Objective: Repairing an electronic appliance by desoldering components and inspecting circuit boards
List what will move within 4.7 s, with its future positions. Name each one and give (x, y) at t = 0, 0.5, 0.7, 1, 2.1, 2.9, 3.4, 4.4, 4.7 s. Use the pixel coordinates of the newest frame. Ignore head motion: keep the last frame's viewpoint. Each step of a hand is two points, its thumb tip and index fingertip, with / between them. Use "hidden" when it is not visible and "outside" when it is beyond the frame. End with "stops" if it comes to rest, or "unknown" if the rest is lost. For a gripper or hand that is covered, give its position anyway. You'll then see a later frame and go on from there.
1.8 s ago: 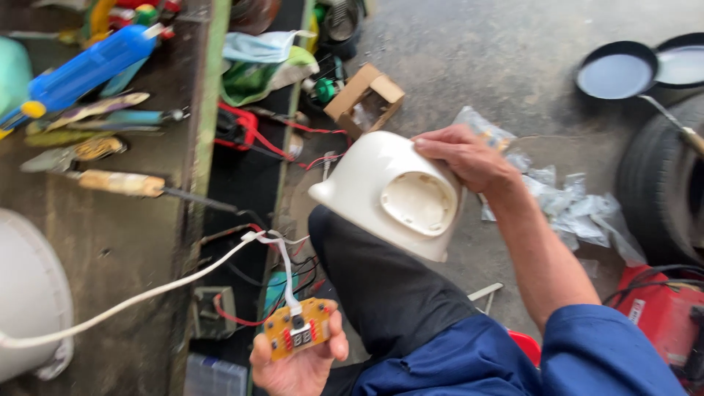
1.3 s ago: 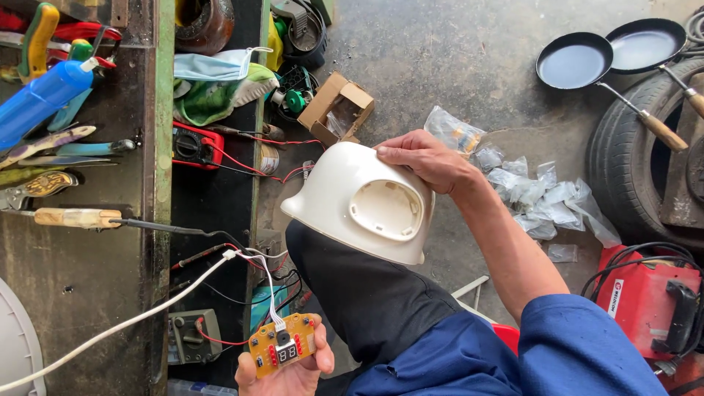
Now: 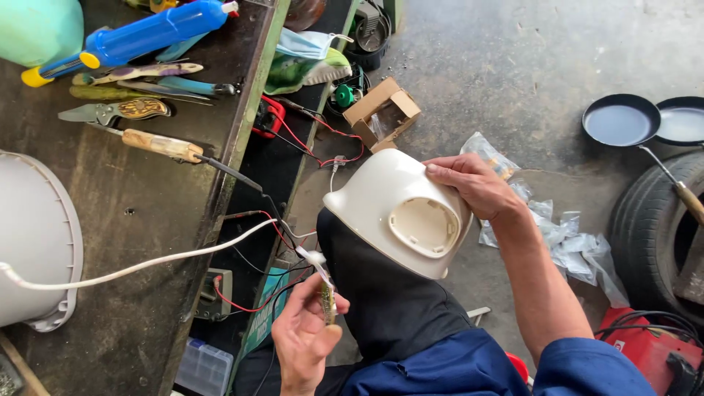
white plastic appliance housing shell: (403, 211) (424, 195) (428, 185) (437, 167) (439, 162) (447, 173) (409, 207) stops
yellow and green display circuit board with ribbon cable: (328, 299) (310, 338) (276, 375) outside (325, 367) outside (278, 384) (300, 336) (294, 341)
left hand: (337, 326)/(324, 273) (330, 344)/(281, 322) (295, 372)/(241, 364) outside (347, 370)/(301, 356) outside/(275, 381) outside/(286, 362) outside outside
right hand: (429, 171)/(412, 174) (429, 150)/(428, 154) unknown

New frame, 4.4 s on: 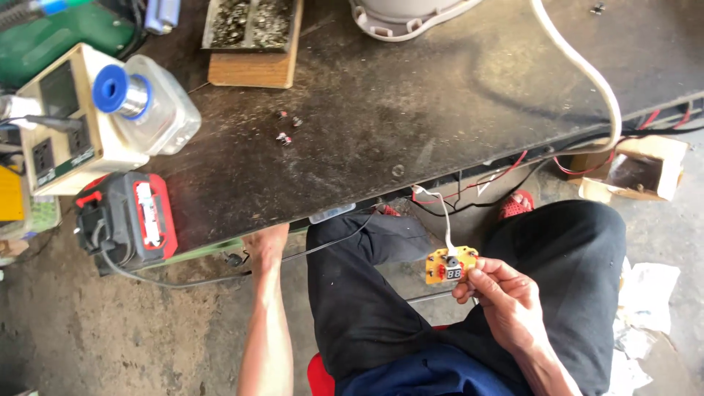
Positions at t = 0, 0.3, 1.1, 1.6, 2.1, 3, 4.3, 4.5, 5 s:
yellow and green display circuit board with ribbon cable: (451, 266) (447, 265) (466, 279) (463, 274) (460, 275) (472, 287) hidden hidden hidden
grey oval control panel with black back: hidden hidden (430, 294) (418, 286) (439, 295) (444, 288) (476, 299) (483, 310) (482, 325)
left hand: (260, 220)/(260, 245) (279, 222)/(282, 236) (445, 310)/(413, 273) (436, 311)/(403, 265) (460, 317)/(431, 268) (467, 312)/(438, 259) (486, 323)/(463, 279) (478, 338)/(457, 300) (479, 354)/(452, 313)
right hand: (474, 273)/(467, 270) (472, 274)/(465, 272) (494, 282)/(488, 280) (490, 280)/(487, 279) (485, 289)/(488, 288) (483, 317)/(482, 300) (489, 265)/(484, 290) (488, 264)/(477, 293) (478, 275)/(494, 310)

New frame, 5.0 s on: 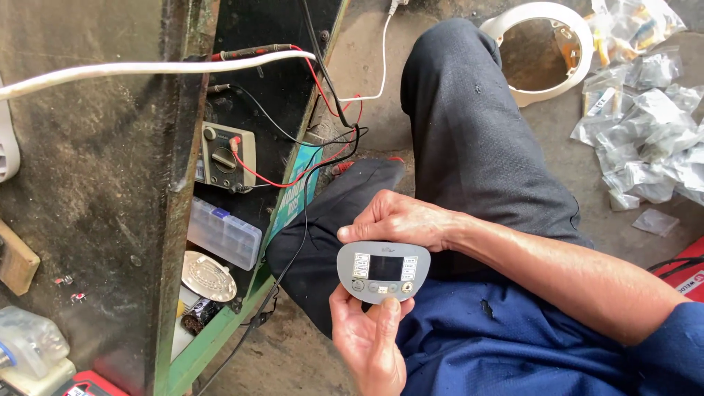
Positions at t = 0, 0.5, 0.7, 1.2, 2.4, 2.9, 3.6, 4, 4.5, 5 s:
left hand: (392, 303)/(363, 273) (391, 311)/(365, 285) (392, 311)/(366, 287) (392, 313)/(366, 289) (391, 312)/(370, 290) (396, 312)/(371, 293) (398, 313)/(373, 294) stops
right hand: (340, 234)/(379, 252) (342, 241)/(374, 262) (342, 242)/(378, 259) (342, 246)/(374, 264) (342, 244)/(372, 266) (344, 248)/(379, 264) stops

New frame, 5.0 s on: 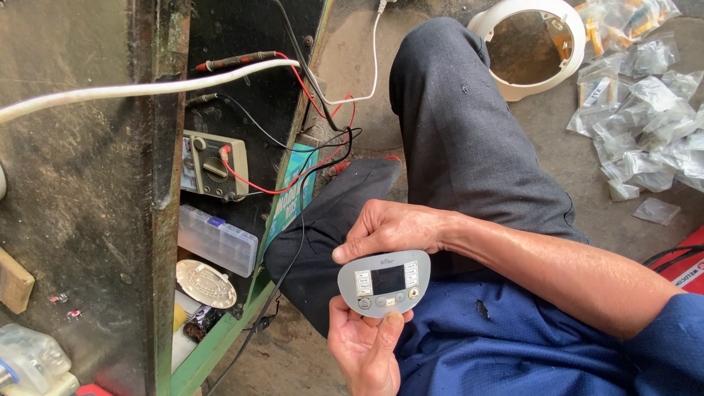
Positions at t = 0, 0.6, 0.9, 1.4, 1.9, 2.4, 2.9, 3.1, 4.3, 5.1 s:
left hand: (396, 319)/(368, 300) (396, 317)/(370, 300) (394, 316)/(368, 296) (394, 316)/(367, 292) (389, 313)/(367, 291) (384, 310)/(367, 288) (384, 309)/(366, 286) (384, 308)/(367, 285) (375, 303)/(345, 274) (376, 302)/(347, 276)
right hand: (336, 258)/(370, 272) (336, 258)/(370, 272) (335, 255)/(369, 271) (335, 254)/(369, 270) (335, 250)/(369, 268) (334, 246)/(366, 265) (334, 246)/(366, 265) (334, 245)/(369, 265) (331, 239)/(368, 257) (334, 239)/(372, 258)

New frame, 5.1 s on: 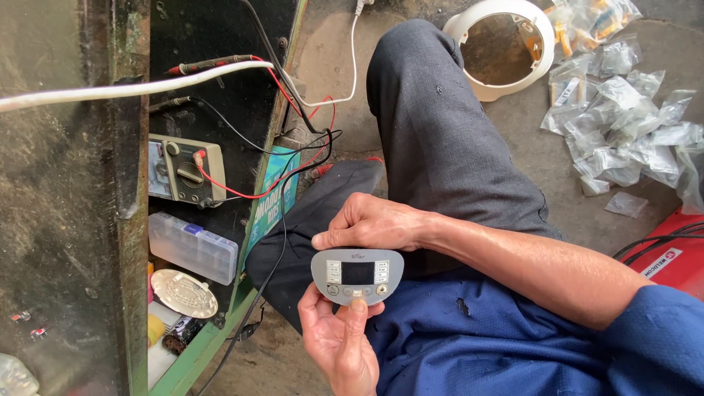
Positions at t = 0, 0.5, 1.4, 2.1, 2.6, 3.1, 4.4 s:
yellow and green display circuit board with ribbon cable: hidden hidden hidden hidden (316, 239) (342, 244) (349, 248)
grey oval control panel with black back: (356, 276) (357, 276) (352, 273) (343, 265) (348, 270) (293, 284) (282, 286)
left hand: (358, 304)/(328, 279) (356, 305)/(327, 279) (347, 298)/(324, 270) (343, 289)/(312, 261) (348, 297)/(319, 265) (291, 310)/(283, 296) (274, 313)/(276, 306)
right hand: (313, 242)/(352, 260) (312, 242)/(351, 260) (309, 237)/(347, 255) (311, 224)/(342, 244) (312, 223)/(324, 236) (319, 216)/(342, 233) (325, 223)/(344, 240)

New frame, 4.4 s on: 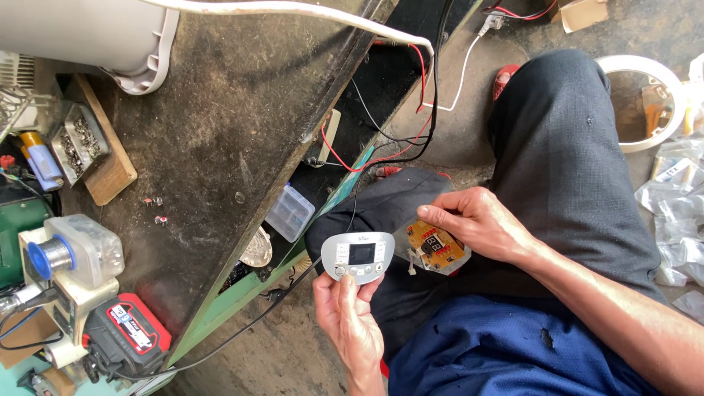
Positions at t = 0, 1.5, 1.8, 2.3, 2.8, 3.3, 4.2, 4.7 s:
yellow and green display circuit board with ribbon cable: (433, 244) (419, 243) (421, 245) (425, 244) (389, 264) (351, 322) (289, 299) (284, 283)
grey oval control panel with black back: (357, 257) (321, 275) (375, 285) (327, 299) hidden hidden hidden hidden
left hand: (345, 279)/(346, 274) (305, 294)/(295, 273) (346, 286)/(355, 256) (303, 292)/(335, 255) (236, 227)/(239, 237) (294, 279)/(315, 247) (293, 345)/(260, 308) (293, 327)/(250, 309)
right hand: (419, 213)/(429, 235) (426, 211)/(416, 222) (429, 211)/(424, 225) (429, 211)/(433, 230) (417, 256)/(411, 247) (396, 346)/(378, 316) (328, 325)/(298, 256) (325, 301)/(301, 233)

